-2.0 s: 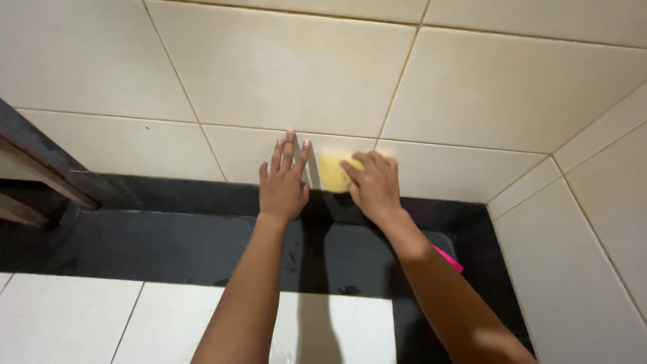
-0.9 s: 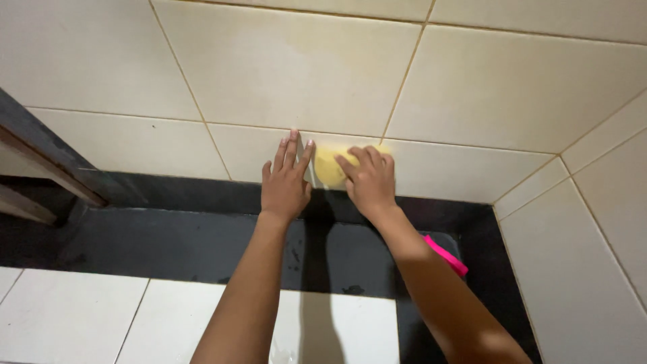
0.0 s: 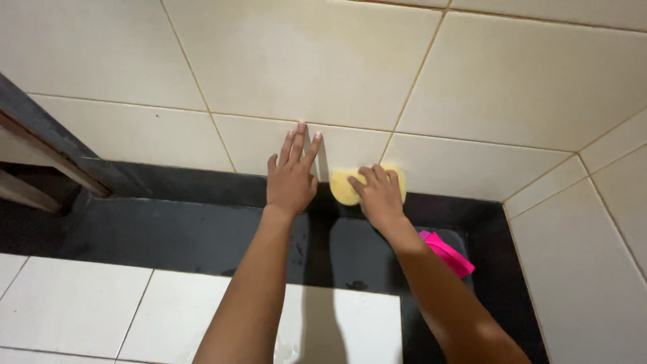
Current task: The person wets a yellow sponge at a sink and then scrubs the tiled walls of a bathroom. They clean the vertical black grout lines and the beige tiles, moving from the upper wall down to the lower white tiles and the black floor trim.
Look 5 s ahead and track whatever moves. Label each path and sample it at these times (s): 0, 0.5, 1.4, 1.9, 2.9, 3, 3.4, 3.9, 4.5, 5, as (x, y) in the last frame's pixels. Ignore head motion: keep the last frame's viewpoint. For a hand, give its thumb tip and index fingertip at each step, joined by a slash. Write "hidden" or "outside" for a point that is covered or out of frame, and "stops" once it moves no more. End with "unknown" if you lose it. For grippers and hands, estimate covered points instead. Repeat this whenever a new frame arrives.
yellow sponge: (366, 185) (355, 156) (370, 160) (356, 144) (348, 180) (348, 181) (350, 155) (357, 171) (394, 197) (403, 165)
left hand: (308, 178)/(318, 133) (306, 178)/(316, 134) (306, 177)/(316, 132) (307, 179)/(315, 133) (306, 180)/(313, 136) (304, 180)/(312, 136) (303, 180)/(313, 136) (305, 181)/(314, 137) (321, 182)/(316, 137) (346, 186)/(359, 146)
right hand: (360, 192)/(350, 178) (356, 171)/(344, 147) (368, 176)/(358, 153) (352, 163)/(349, 133) (344, 195)/(337, 170) (344, 196)/(338, 172) (348, 172)/(343, 146) (356, 185)/(348, 161) (387, 208)/(380, 187) (396, 182)/(397, 155)

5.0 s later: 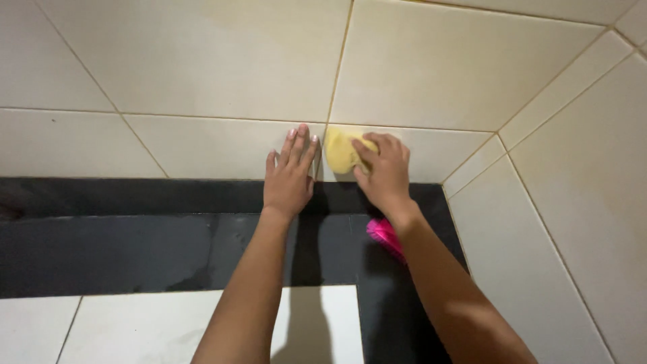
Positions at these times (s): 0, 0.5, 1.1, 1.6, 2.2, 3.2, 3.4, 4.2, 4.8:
yellow sponge: (360, 152) (357, 176) (354, 151) (351, 168) (355, 182) (368, 141) (364, 167) (371, 131) (362, 144)
right hand: (356, 169)/(353, 142) (354, 185)/(347, 164) (353, 168)/(346, 142) (347, 182)/(338, 159) (350, 194)/(340, 173) (362, 158)/(363, 133) (359, 178)/(352, 156) (366, 149)/(364, 120) (356, 159)/(354, 133)

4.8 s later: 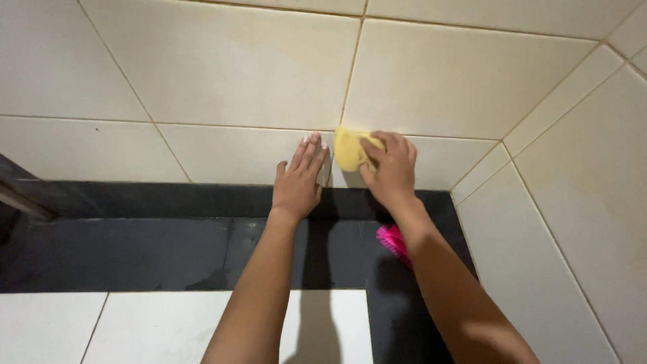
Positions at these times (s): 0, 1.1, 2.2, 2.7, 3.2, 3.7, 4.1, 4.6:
yellow sponge: (369, 152) (364, 148) (359, 146) (367, 138) (364, 144) (366, 143) (367, 141) (370, 138)
left hand: (316, 186)/(325, 145) (342, 169)/(350, 133) (335, 160)/(334, 125) (341, 151)/(343, 114) (338, 160)/(341, 123) (338, 163)/(339, 126) (340, 162)/(340, 124) (342, 160)/(343, 121)
right hand: (363, 166)/(361, 141) (359, 164)/(353, 137) (366, 166)/(368, 129) (375, 160)/(378, 121) (371, 165)/(373, 128) (374, 162)/(376, 125) (374, 161)/(377, 124) (377, 157)/(379, 119)

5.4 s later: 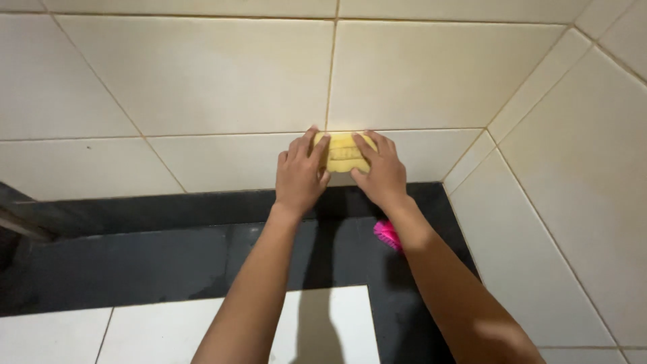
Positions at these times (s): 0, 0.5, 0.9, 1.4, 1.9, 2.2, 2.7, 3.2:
yellow sponge: (345, 152) (342, 158) (341, 153) (336, 168) (335, 165) (337, 167) (344, 158) (352, 169)
left hand: (323, 173)/(326, 135) (320, 176)/(322, 139) (323, 172)/(322, 136) (322, 184)/(322, 151) (321, 183)/(318, 151) (323, 185)/(323, 151) (329, 179)/(329, 145) (334, 190)/(338, 152)
right hand: (354, 172)/(353, 136) (349, 177)/(347, 142) (347, 172)/(348, 136) (341, 185)/(342, 152) (339, 184)/(341, 149) (343, 185)/(343, 151) (351, 176)/(351, 142) (360, 187)/(362, 150)

